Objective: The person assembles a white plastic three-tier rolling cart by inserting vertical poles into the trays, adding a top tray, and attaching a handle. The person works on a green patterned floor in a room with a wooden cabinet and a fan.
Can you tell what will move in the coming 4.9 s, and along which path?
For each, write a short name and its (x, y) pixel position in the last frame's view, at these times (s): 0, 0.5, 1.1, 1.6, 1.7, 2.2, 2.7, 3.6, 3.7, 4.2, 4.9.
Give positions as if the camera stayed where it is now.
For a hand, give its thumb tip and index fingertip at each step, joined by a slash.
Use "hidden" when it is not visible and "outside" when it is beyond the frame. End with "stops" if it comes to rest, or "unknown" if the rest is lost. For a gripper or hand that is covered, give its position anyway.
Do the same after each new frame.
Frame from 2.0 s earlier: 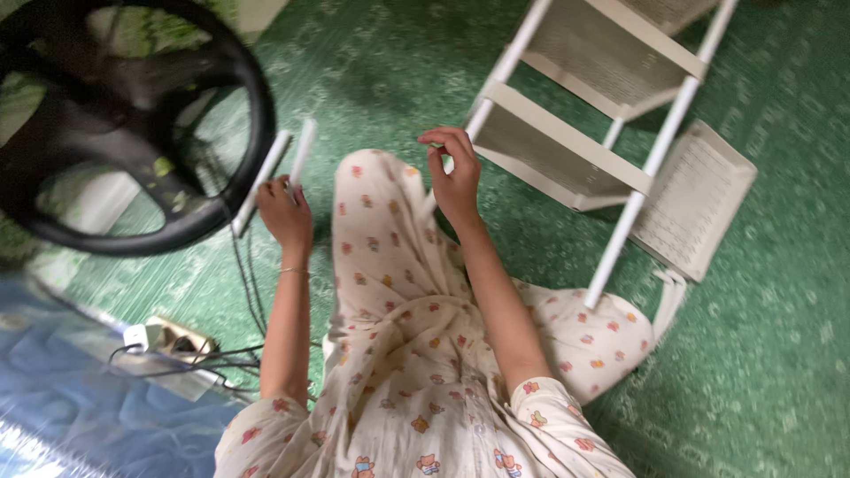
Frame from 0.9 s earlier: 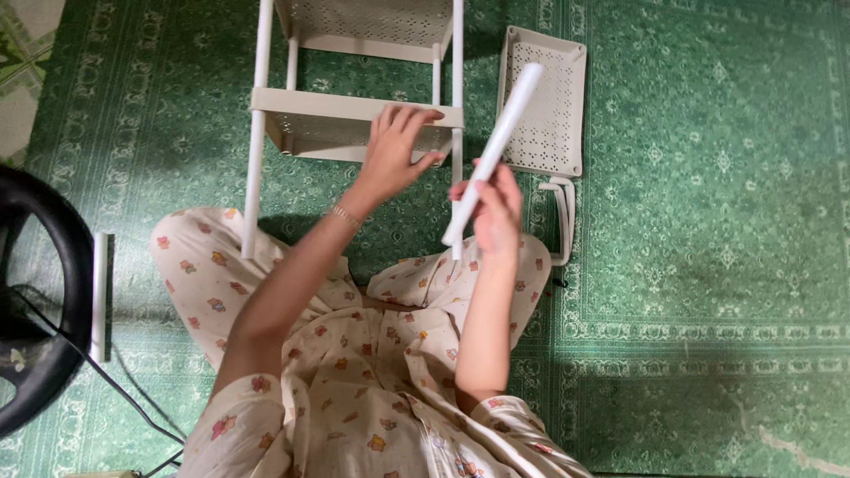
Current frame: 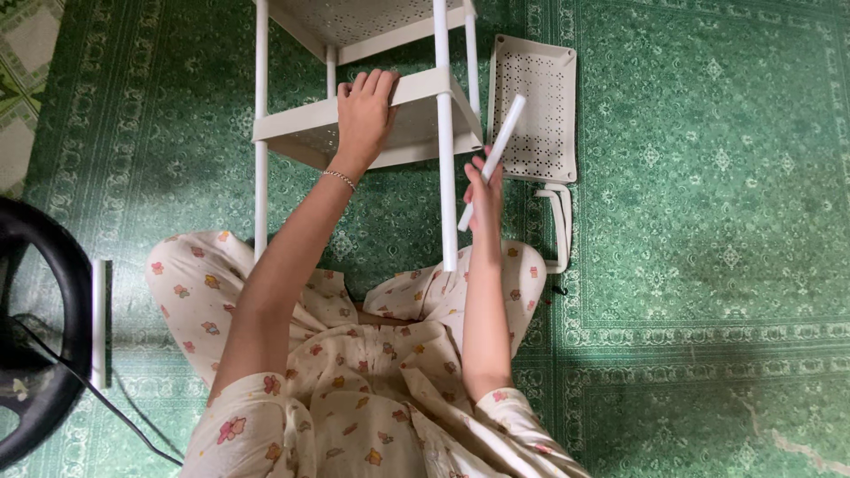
white tiered cart frame: (365, 86) (387, 78) (342, 80) (341, 78) (341, 78) (342, 85) (343, 83) (342, 82) (345, 85) (342, 82) (353, 83)
white plastic pole: (491, 162) (510, 49) (398, 64) (482, 138) (473, 151) (431, 179) (425, 181) (429, 171) (428, 172) (428, 167) (420, 151)
left hand: (397, 106)/(395, 78) (342, 95)/(352, 66) (300, 115)/(291, 95) (242, 54)/(239, 26) (309, 65)/(309, 38) (402, 101)/(419, 52) (392, 91)/(424, 65) (393, 76)/(426, 60) (402, 75)/(427, 63) (399, 73)/(422, 60) (364, 115)/(367, 48)
right hand: (470, 166)/(484, 153) (484, 95)/(497, 70) (405, 94)/(411, 60) (457, 150)/(473, 121) (449, 162)/(466, 133) (422, 192)/(433, 152) (417, 188)/(416, 160) (411, 214)/(442, 179) (417, 208)/(443, 184) (409, 207)/(415, 183) (395, 184)/(384, 151)

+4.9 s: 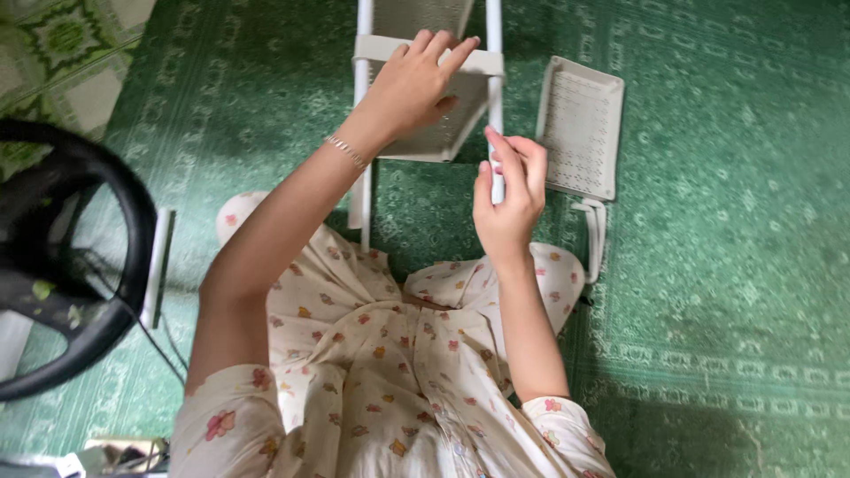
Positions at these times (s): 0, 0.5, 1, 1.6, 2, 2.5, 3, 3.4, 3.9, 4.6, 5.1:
white tiered cart frame: (425, 73) (405, 63) (405, 63) (405, 63) (405, 63) (405, 63) (405, 63) (408, 78) (412, 78) (452, 76) (424, 77)
white plastic pole: (497, 139) (472, 154) stops
white plastic pole: (155, 268) (155, 268) (143, 282) (159, 280) (167, 265) (196, 156) (478, 123) (604, 140) (588, 154) (577, 120) (541, 115)
left hand: (447, 101)/(469, 37) (220, 183)/(193, 137) (137, 300)/(109, 296) (163, 308)/(129, 304) (156, 301)/(141, 294) (228, 220)/(209, 198) (400, 174)/(413, 160) (427, 72)/(418, 21) (415, 52)/(381, 28) (349, 50)/(358, 50) (327, 91)/(321, 84)
right hand: (485, 163)/(486, 129) (281, 211)/(251, 198) (208, 259)/(188, 262) (232, 256)/(219, 258) (247, 259)/(234, 261) (250, 254)/(249, 213) (420, 208)/(422, 176) (540, 201)/(548, 170) (545, 194)/(550, 173) (539, 135)/(549, 135) (511, 128)/(515, 135)

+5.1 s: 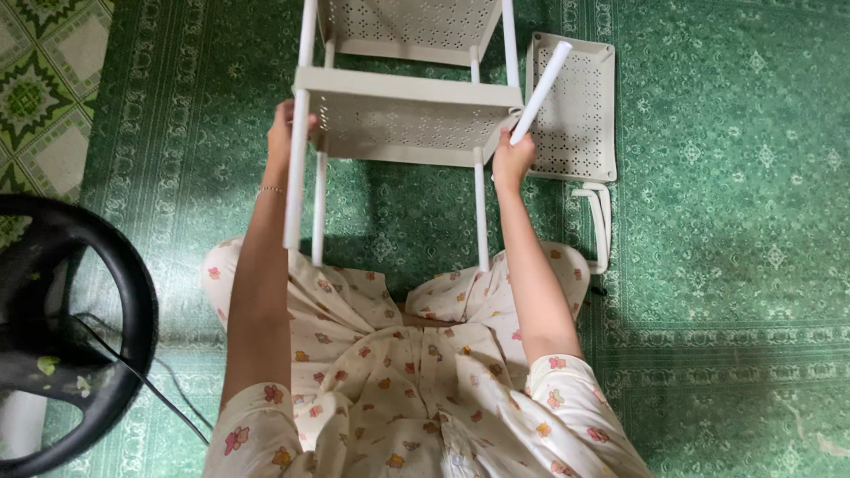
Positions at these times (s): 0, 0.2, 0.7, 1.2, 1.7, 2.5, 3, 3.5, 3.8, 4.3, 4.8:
white tiered cart frame: (409, 86) (410, 97) (410, 97) (401, 100) (401, 102) (402, 100) (409, 110) (399, 107) (395, 100) (405, 97) (410, 106)
white plastic pole: (534, 106) (526, 123) (531, 171) (559, 200) (580, 196) (577, 193) (568, 196) (593, 196) (582, 197) (579, 200) outside
left hand: (312, 113)/(306, 106) (312, 140)/(299, 119) (315, 107)/(321, 86) (478, 122)/(501, 103) (480, 139)/(498, 103) (488, 140)/(512, 113) (491, 146)/(515, 135) (482, 140)/(510, 125) (483, 137)/(510, 122) (478, 143)/(518, 102) (369, 186)/(351, 127)
right hand: (504, 126)/(509, 132) (497, 139)/(501, 140) (491, 197)/(513, 175) (487, 227)/(502, 200) (492, 226)/(506, 199) (496, 218)/(496, 196) (500, 212)/(498, 216) (504, 212)/(498, 228) (492, 229)/(496, 246) (533, 219)/(503, 236) (490, 217)/(487, 218)

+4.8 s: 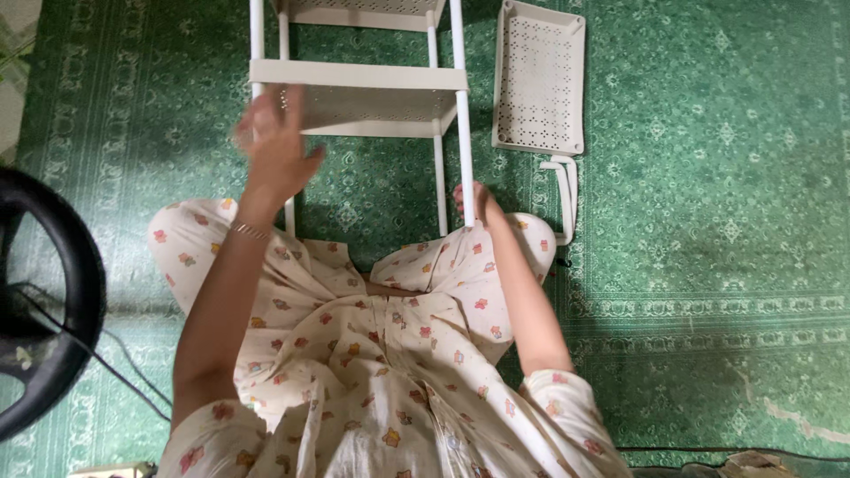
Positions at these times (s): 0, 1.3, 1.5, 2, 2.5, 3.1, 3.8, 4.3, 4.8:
white tiered cart frame: (359, 66) outside outside outside outside outside outside stops
white perforated tray: (539, 78) (539, 78) (539, 78) (539, 78) (539, 78) (539, 78) (539, 78) (491, 97) (493, 104)
left hand: (320, 152)/(295, 88) (155, 137)/(135, 81) (100, 75)/(64, 40) outside outside unknown
right hand: (457, 188)/(454, 190) (444, 145)/(426, 135) (406, 141)/(405, 119) (451, 70)/(460, 41) outside outside outside (474, 144)/(486, 130) (452, 167)/(471, 151)

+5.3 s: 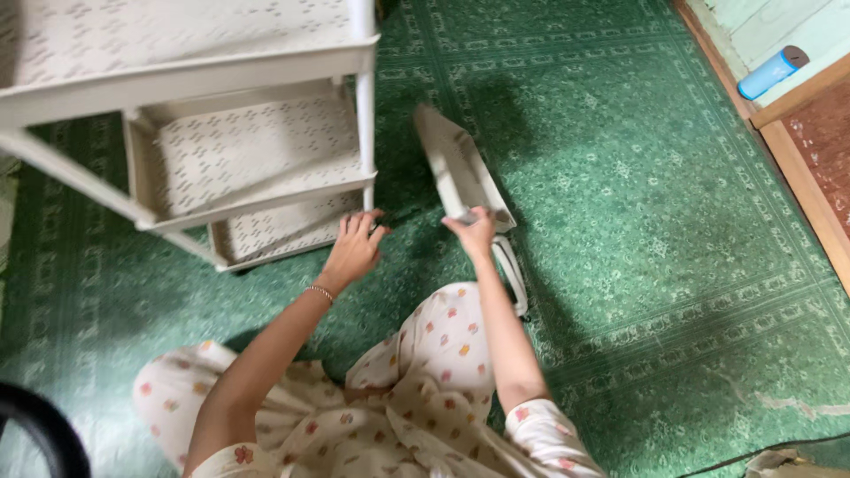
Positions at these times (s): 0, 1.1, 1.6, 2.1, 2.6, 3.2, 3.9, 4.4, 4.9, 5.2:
white tiered cart frame: (239, 139) (239, 139) (184, 124) (245, 37) outside outside outside outside outside outside
white perforated tray: (462, 170) (583, 128) (622, 103) outside outside outside outside outside outside outside
left hand: (375, 251)/(385, 230) (171, 187)/(164, 166) (254, 70)/(210, 14) (327, 2)/outside outside outside outside outside outside outside
right hand: (444, 218)/(469, 210) (640, 205)/(633, 185) (662, 190)/(657, 149) outside outside outside outside outside unknown

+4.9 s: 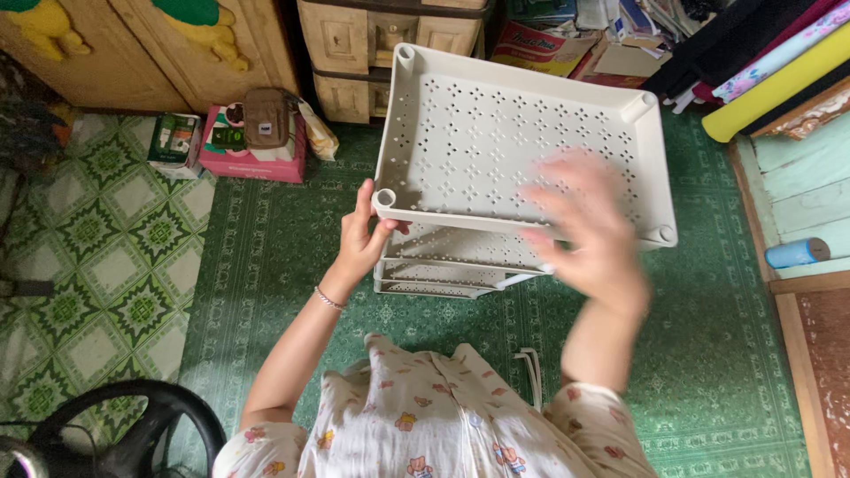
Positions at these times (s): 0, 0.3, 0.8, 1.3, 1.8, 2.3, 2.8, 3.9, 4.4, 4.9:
white tiered cart frame: (452, 262) (433, 267) (433, 267) (433, 267) (426, 247) (430, 254) (430, 254) (429, 252) (412, 231) (400, 246)
white plastic pole: (573, 77) (573, 77) (573, 77) (573, 77) (573, 77) (573, 77) (573, 77) (573, 77) (573, 77) (482, 234)
white perforated tray: (525, 146) (531, 140) (533, 141) (530, 135) (466, 128) (460, 135) (465, 134) (427, 115) (443, 89) (429, 103)
left hand: (396, 219)/(367, 174) (401, 211)/(359, 168) (412, 220)/(377, 177) (422, 224)/(405, 194) (353, 196)/(307, 145) (558, 277)/(550, 243) (572, 264)/(564, 258) (379, 242)/(394, 248) (318, 172)/(310, 162) (487, 231)/(488, 221)
right hand: (515, 231)/(524, 195) (404, 215)/(388, 198) (409, 218)/(405, 209) (413, 225)/(401, 213) (582, 206)/(586, 186) (590, 256)/(583, 228) (595, 263)/(582, 239) (553, 189)/(537, 183) (515, 201)/(503, 176) (508, 225)/(487, 200)

